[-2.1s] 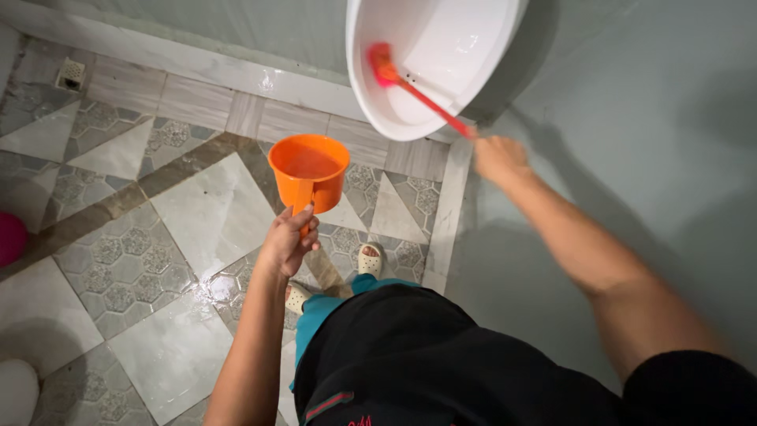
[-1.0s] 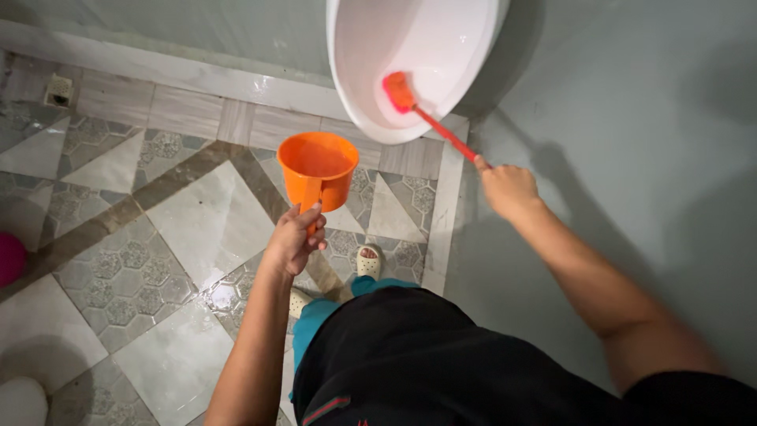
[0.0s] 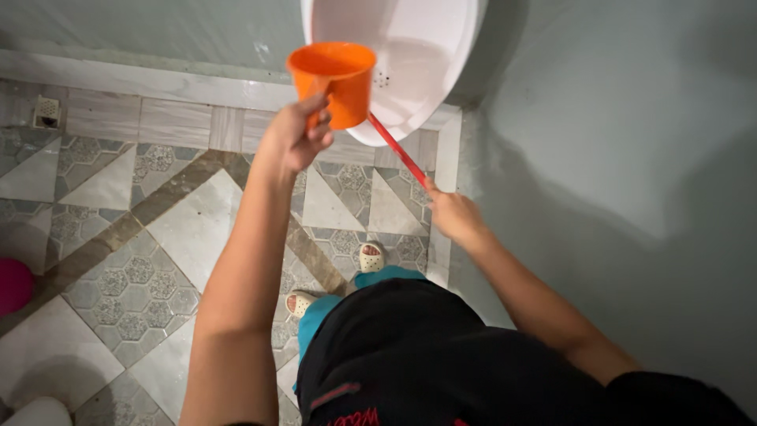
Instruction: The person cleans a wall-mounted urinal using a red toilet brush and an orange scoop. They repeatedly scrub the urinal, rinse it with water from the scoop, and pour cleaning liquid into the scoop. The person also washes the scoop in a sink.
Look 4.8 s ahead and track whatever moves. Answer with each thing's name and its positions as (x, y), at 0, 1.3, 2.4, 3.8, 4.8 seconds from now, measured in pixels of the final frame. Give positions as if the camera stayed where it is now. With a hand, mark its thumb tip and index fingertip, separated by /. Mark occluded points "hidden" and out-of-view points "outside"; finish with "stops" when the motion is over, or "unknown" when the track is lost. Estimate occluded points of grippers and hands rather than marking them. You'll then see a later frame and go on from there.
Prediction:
orange plastic scoop: (335, 85) (175, 224) (237, 193) (278, 186) (275, 190)
red toilet brush: (395, 146) (363, 168) (461, 148) (447, 129) (428, 127)
left hand: (319, 94)/(323, 99) (182, 263)/(188, 259) (230, 242)/(238, 238) (276, 235)/(282, 233) (273, 235)/(278, 235)
right hand: (433, 203)/(426, 177) (373, 214)/(379, 191) (493, 219)/(492, 192) (488, 179)/(481, 155) (471, 180)/(460, 154)

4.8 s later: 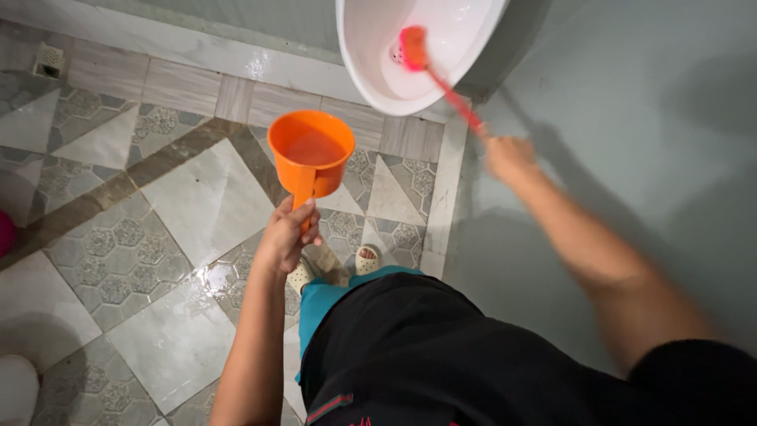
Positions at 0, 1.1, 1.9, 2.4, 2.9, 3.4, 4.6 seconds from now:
orange plastic scoop: (311, 155) (332, 113) (226, 211) (250, 205) (246, 212) (251, 206) (301, 169)
red toilet brush: (453, 98) (516, 60) (414, 125) (423, 113) (408, 118) (425, 105) (434, 162)
left hand: (310, 200)/(313, 201) (326, 130)/(328, 134) (224, 241)/(231, 241) (247, 237)/(252, 236) (243, 241)/(248, 242) (245, 236)/(250, 237) (296, 202)/(301, 205)
right hand: (495, 151)/(484, 125) (555, 94)/(530, 91) (436, 191)/(438, 162) (443, 173)/(443, 143) (409, 162)/(411, 131) (415, 146)/(420, 129) (438, 204)/(437, 197)

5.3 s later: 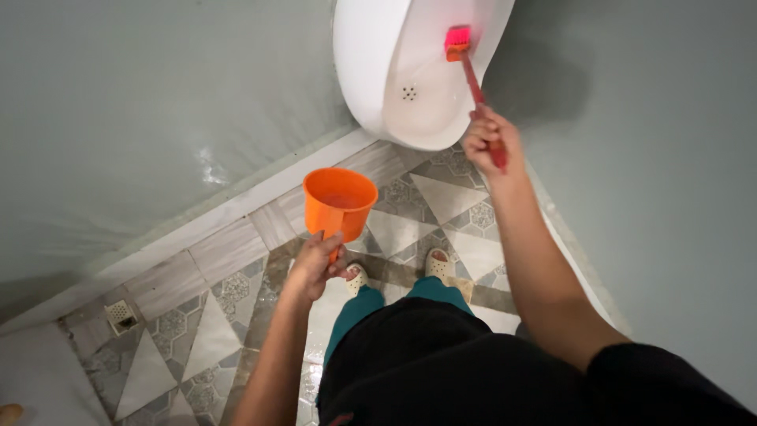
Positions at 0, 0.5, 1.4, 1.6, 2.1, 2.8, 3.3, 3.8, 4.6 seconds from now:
orange plastic scoop: (339, 205) (352, 220) (378, 60) (361, 55) (281, 233) outside outside outside outside
red toilet brush: (477, 95) (408, 141) (432, 192) (430, 194) (395, 219) (318, 269) (221, 355) (96, 405) (129, 377)
left hand: (339, 235)/(340, 236) (345, 243)/(341, 248) (371, 41)/(373, 46) (357, 44)/(359, 52) (254, 257)/(276, 262) outside outside outside outside
right hand: (483, 106)/(477, 107) (411, 215)/(415, 192) (454, 252)/(450, 221) (457, 252)/(452, 220) (422, 270)/(422, 240) (342, 291)/(344, 290) (231, 365)/(238, 364) (137, 387)/(135, 391) (157, 379)/(161, 367)

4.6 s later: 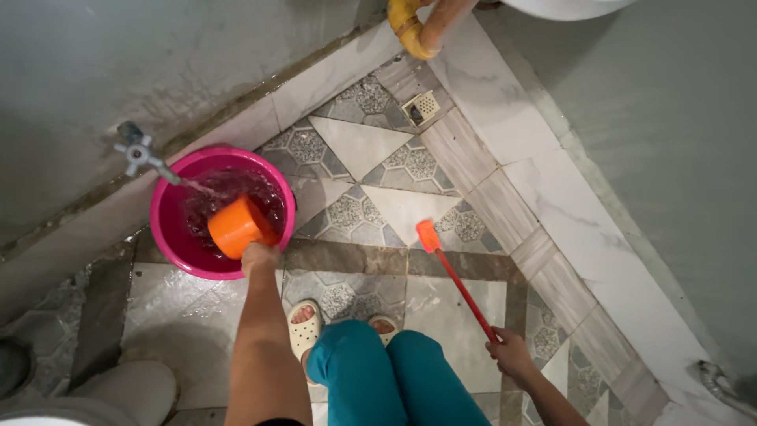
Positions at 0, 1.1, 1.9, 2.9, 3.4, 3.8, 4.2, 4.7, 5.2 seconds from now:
orange plastic scoop: (241, 227) outside outside outside outside outside outside outside outside
red toilet brush: (462, 290) outside outside outside outside outside outside outside outside
left hand: (273, 246)/(260, 245) outside outside outside outside outside outside outside outside
right hand: (485, 342)/(486, 328) outside outside outside outside outside outside outside outside

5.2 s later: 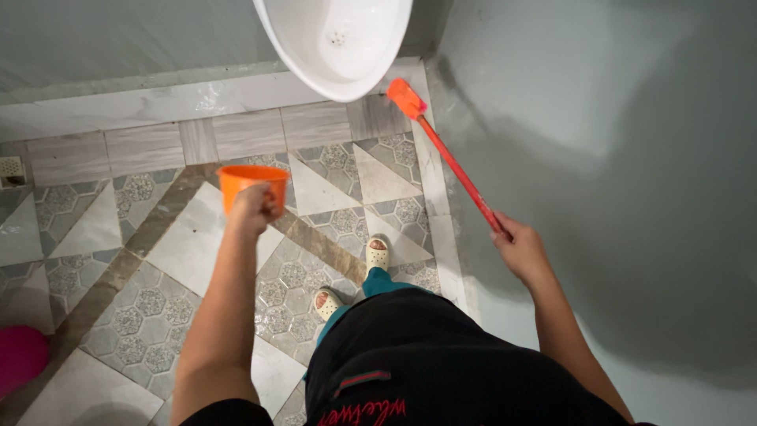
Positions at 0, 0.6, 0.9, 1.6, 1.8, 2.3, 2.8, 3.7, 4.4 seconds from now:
orange plastic scoop: (253, 189) (308, 89) (233, 216) (217, 341) (217, 329) (228, 266) (252, 197) (227, 156) (238, 148)
red toilet brush: (450, 159) (455, 151) (431, 109) (423, 69) (382, 90) (358, 106) (353, 104) (382, 148) (391, 182)
left hand: (269, 183)/(266, 188) (314, 81)/(316, 87) (229, 217)/(233, 216) (211, 333)/(217, 336) (217, 329)/(222, 327) (233, 280)/(238, 284) (265, 241)/(267, 235) (233, 201)/(239, 194) (237, 194)/(244, 187)
right hand: (491, 232)/(496, 209) (495, 228)/(500, 205) (483, 184)/(482, 159) (457, 105)/(457, 101) (420, 131)/(415, 123) (401, 147)/(396, 135) (408, 150)/(401, 138) (434, 224)/(432, 210) (442, 263)/(443, 249)

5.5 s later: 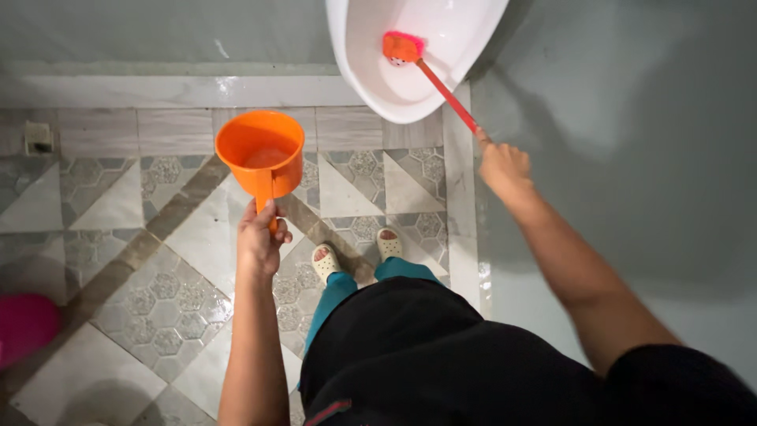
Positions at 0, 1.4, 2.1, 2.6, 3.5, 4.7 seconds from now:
orange plastic scoop: (261, 155) (283, 138) (283, 145) (287, 140) (291, 140) (286, 148)
red toilet brush: (446, 93) (439, 84) (427, 90) (385, 115) (448, 98) (392, 111)
left hand: (269, 203)/(274, 195) (287, 188)/(292, 182) (288, 193)/(292, 188) (289, 187)/(294, 183) (290, 182)/(296, 180) (278, 188)/(296, 183)
right hand: (492, 161)/(481, 132) (494, 107)/(478, 87) (479, 121)/(469, 101) (426, 152)/(418, 134) (495, 148)/(487, 127) (449, 159)/(441, 137)

